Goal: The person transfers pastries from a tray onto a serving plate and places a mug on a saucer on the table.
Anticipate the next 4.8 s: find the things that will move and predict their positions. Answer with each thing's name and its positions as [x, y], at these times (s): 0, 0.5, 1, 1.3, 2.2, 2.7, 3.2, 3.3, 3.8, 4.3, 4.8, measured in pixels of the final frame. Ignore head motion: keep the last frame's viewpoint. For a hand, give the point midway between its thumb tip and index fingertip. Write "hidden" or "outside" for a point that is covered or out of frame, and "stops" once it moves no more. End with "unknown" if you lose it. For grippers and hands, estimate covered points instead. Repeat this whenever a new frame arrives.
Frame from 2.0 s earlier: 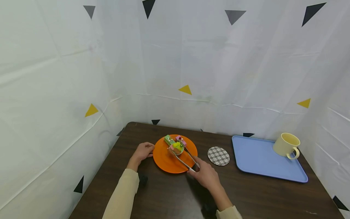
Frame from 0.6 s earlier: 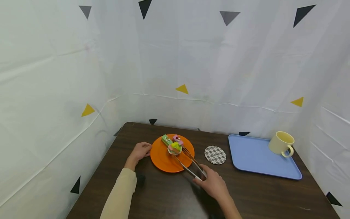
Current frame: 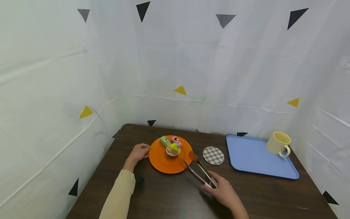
metal tongs: [204, 176] [222, 178] [246, 181] [259, 184] [278, 188] [280, 186] [279, 186] [279, 186] [279, 185] [281, 188] [281, 188]
right hand: [204, 175] [221, 176] [244, 179] [255, 183] [277, 192] [278, 194] [279, 196] [279, 196] [278, 197] [288, 172] unknown

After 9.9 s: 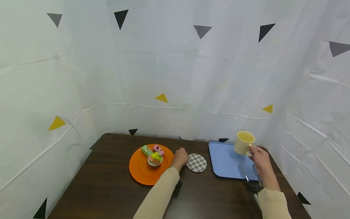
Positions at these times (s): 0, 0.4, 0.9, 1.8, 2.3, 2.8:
yellow mug: [244, 143] [239, 143] [230, 144] [207, 151] [201, 156] hidden
right hand: [247, 146] [242, 146] [235, 149] [215, 155] [209, 160] unknown

